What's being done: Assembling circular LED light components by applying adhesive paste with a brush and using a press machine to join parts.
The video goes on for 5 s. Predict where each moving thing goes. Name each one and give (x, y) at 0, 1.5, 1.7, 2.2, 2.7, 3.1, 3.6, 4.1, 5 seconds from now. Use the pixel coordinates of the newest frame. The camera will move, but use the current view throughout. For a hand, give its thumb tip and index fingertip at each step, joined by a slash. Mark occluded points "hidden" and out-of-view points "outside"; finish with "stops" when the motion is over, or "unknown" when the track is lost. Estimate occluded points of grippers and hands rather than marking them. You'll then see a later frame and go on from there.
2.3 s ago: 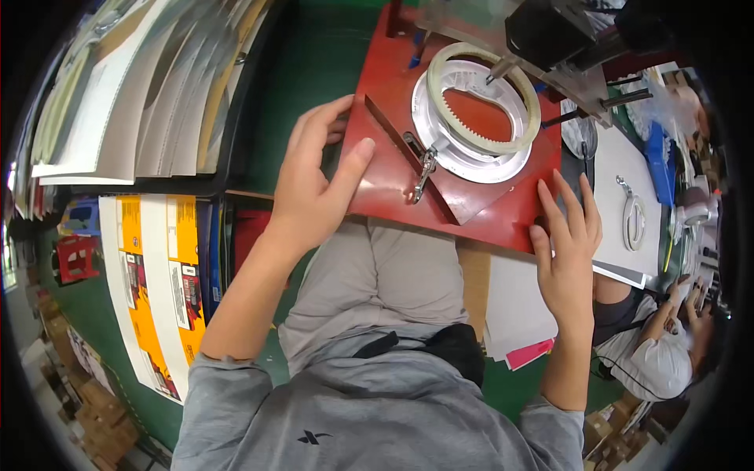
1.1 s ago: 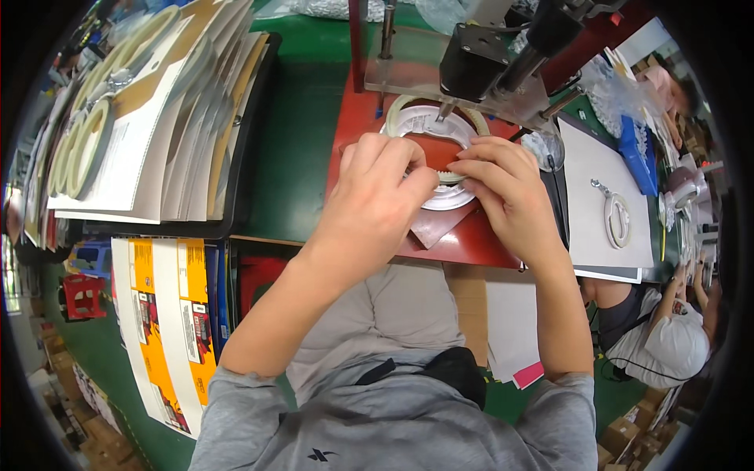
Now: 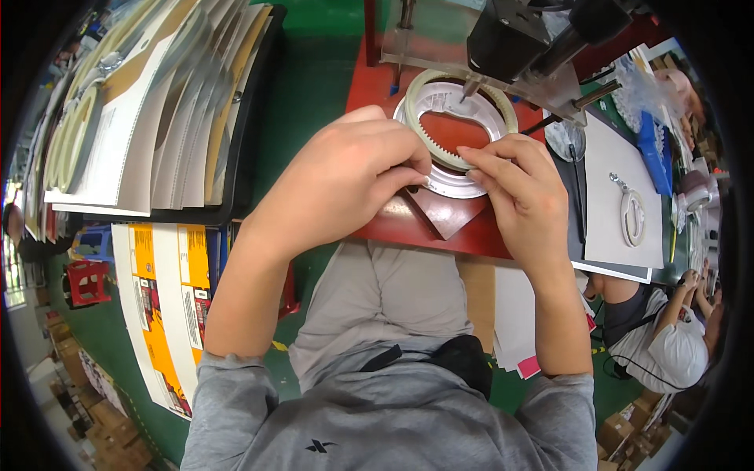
cream toothed ring with metal clasp: (461, 119) (456, 132) (456, 137) (460, 136) (449, 140) (453, 137) (460, 135) (444, 133) (550, 248)
white ring housing: (454, 138) (454, 138) (454, 138) (454, 138) (454, 138) (454, 138) (457, 139) (446, 137) (545, 248)
press lever with black plunger: (580, 33) (580, 33) (580, 33) (580, 33) (580, 33) (580, 33) (580, 33) outside outside
left hand: (410, 176)/(413, 167) (403, 204)/(421, 169) (399, 190)/(407, 159) (416, 126)/(420, 104) (412, 120)/(421, 112) (421, 128)/(426, 105) (425, 114)/(410, 92) (412, 125)/(398, 114) (452, 337)/(464, 303)
right hand: (481, 179)/(471, 153) (466, 190)/(462, 169) (461, 190)/(459, 171) (460, 192)/(457, 172) (475, 130)/(490, 88) (466, 129)/(493, 92) unknown

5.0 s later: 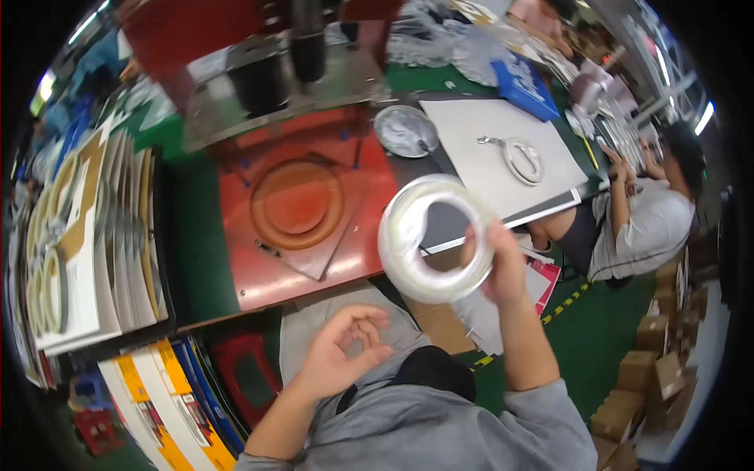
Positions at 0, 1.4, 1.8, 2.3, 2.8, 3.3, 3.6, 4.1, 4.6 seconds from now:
cream toothed ring with metal clasp: (438, 238) hidden hidden hidden hidden (510, 122) stops
white ring housing: (437, 240) hidden hidden hidden hidden (510, 123) stops
yellow and white printed sheet: (165, 412) (165, 412) (180, 443) outside (442, 226) (519, 335) (509, 304) (518, 310) (488, 292)
white ring housing: hidden hidden hidden hidden (161, 400) (161, 386) (177, 344) (294, 218) (296, 201)
left hand: (387, 352)/(381, 320) (238, 369)/(235, 368) (220, 432)/(189, 414) unknown
right hand: (489, 225)/(469, 227) (394, 353)/(404, 360) (307, 356)/(314, 364) (199, 434)/(148, 387) (592, 253)/(582, 235) (545, 383)/(536, 381) (549, 330)/(551, 334) (552, 337)/(556, 335) (489, 306)/(487, 308)

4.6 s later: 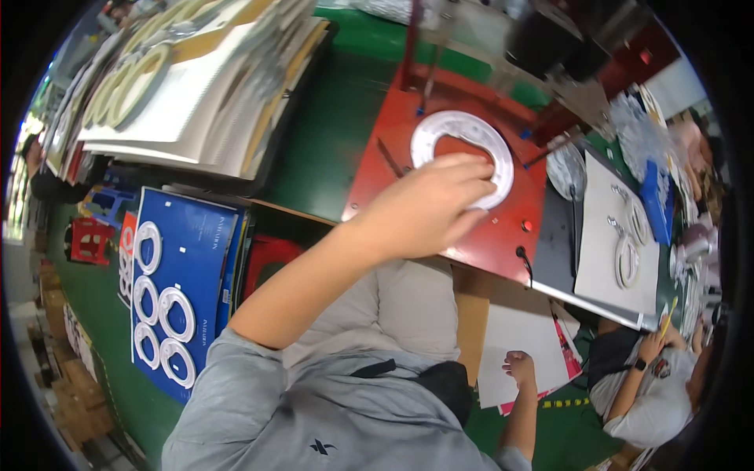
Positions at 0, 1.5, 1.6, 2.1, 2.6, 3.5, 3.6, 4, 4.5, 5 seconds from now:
cream toothed ring with metal clasp: hidden (286, 285) (293, 313) (351, 296) (372, 308) (446, 305) (447, 299) (435, 263) (434, 267) (438, 301)
black paste brush: (575, 230) (575, 230) (575, 230) (575, 230) (575, 230) (575, 230) (575, 230) (575, 226) (591, 213) (599, 217)
left hand: (478, 215)/(496, 191) (296, 283)/(274, 308) (294, 273)/(289, 300) (321, 272)/(324, 263) (358, 312)/(371, 283) (393, 308)/(407, 278) (391, 294)/(401, 265) (380, 262)/(386, 232) (381, 266)/(387, 236) (368, 256)/(391, 229)
right hand: (510, 359)/(507, 359) (311, 367)/(312, 359) (305, 347)/(306, 337) (373, 310)/(381, 333) (410, 307)/(417, 334) (494, 309)/(484, 318) (543, 274)/(529, 274) (573, 241)/(580, 246) (594, 230)/(595, 230) (606, 248)/(597, 242)

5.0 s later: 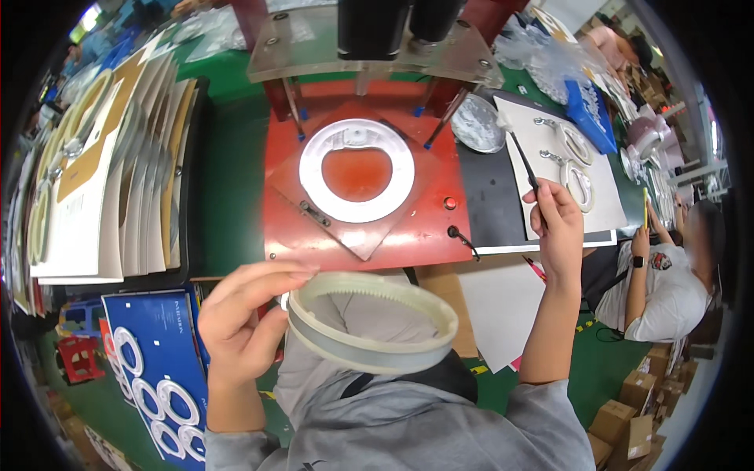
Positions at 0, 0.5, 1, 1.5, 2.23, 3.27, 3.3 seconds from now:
cream toothed ring with metal clasp: (372, 321) (381, 305) (375, 310) (371, 339) (368, 366) (326, 315) (324, 307)
black paste brush: (522, 157) (504, 145) (506, 203) (390, 268) (446, 372) (508, 176) (506, 177)
left hand: (290, 306)/(297, 276) (299, 295)/(305, 263) (292, 288)/(299, 257) (276, 308)/(284, 284) (334, 379)/(350, 379) (267, 331)/(265, 303) (263, 326)/(261, 298)
right hand: (541, 184)/(530, 181) (518, 163)/(518, 156) (533, 228)/(516, 210) (454, 272)/(435, 252) (523, 365)/(500, 339) (516, 193)/(520, 181) (515, 192)/(520, 180)

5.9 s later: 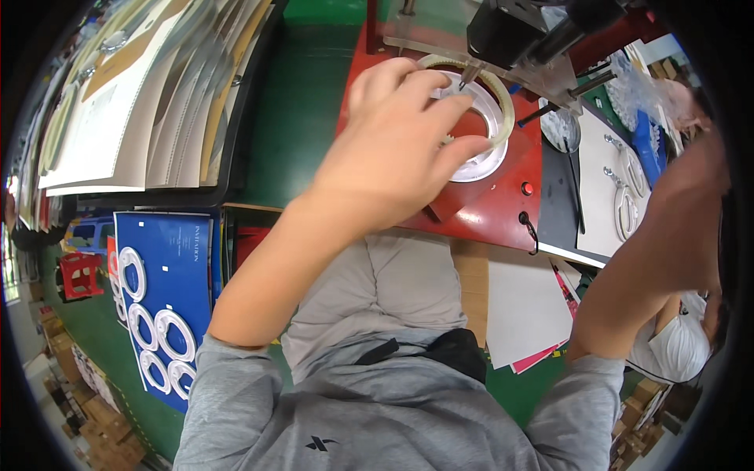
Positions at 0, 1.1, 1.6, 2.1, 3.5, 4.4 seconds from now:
cream toothed ring with metal clasp: (462, 104) (463, 103) (458, 105) (460, 109) (466, 117) (466, 123)
left hand: (466, 142)/(459, 104) (342, 150)/(332, 121) (434, 167)/(441, 157) (413, 168)/(417, 160) (404, 200)/(424, 158) (418, 115)/(426, 95)
right hand: (699, 182)/(708, 166) (543, 195)/(548, 155) (486, 160)/(480, 140) (478, 165)/(470, 144) (469, 174)/(463, 153) (457, 179)/(452, 159)

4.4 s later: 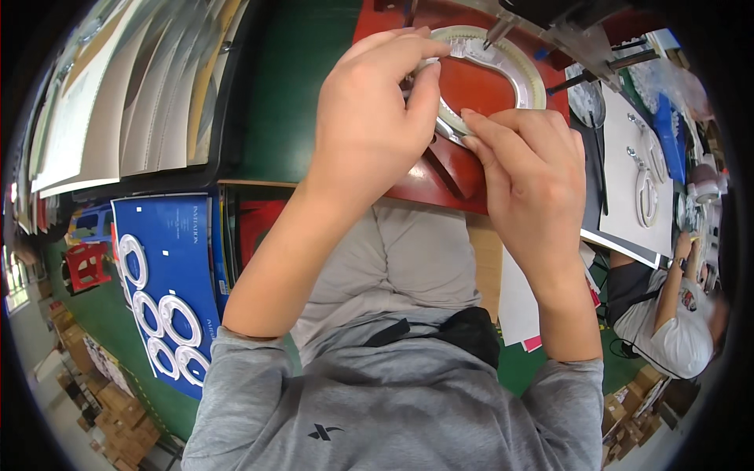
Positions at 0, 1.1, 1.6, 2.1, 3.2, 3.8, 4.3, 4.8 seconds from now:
white ring housing: (481, 91) (481, 91) (462, 88) (447, 91) (654, 230) hidden hidden hidden
cream toothed ring with metal clasp: (484, 85) (471, 87) (450, 86) (422, 83) (656, 229) hidden hidden hidden
white ring housing: (179, 320) (179, 320) (179, 320) (179, 320) (179, 320) (179, 320) (182, 321) (178, 260)
left hand: (435, 73)/(443, 52) (430, 70)/(432, 42) (420, 64)/(399, 37) (405, 90)/(396, 79) (432, 285)/(438, 272) (340, 245)/(334, 250) (215, 317)/(199, 320) (189, 251)/(221, 203)
right hand: (478, 145)/(475, 123) (488, 99)/(509, 61) unknown

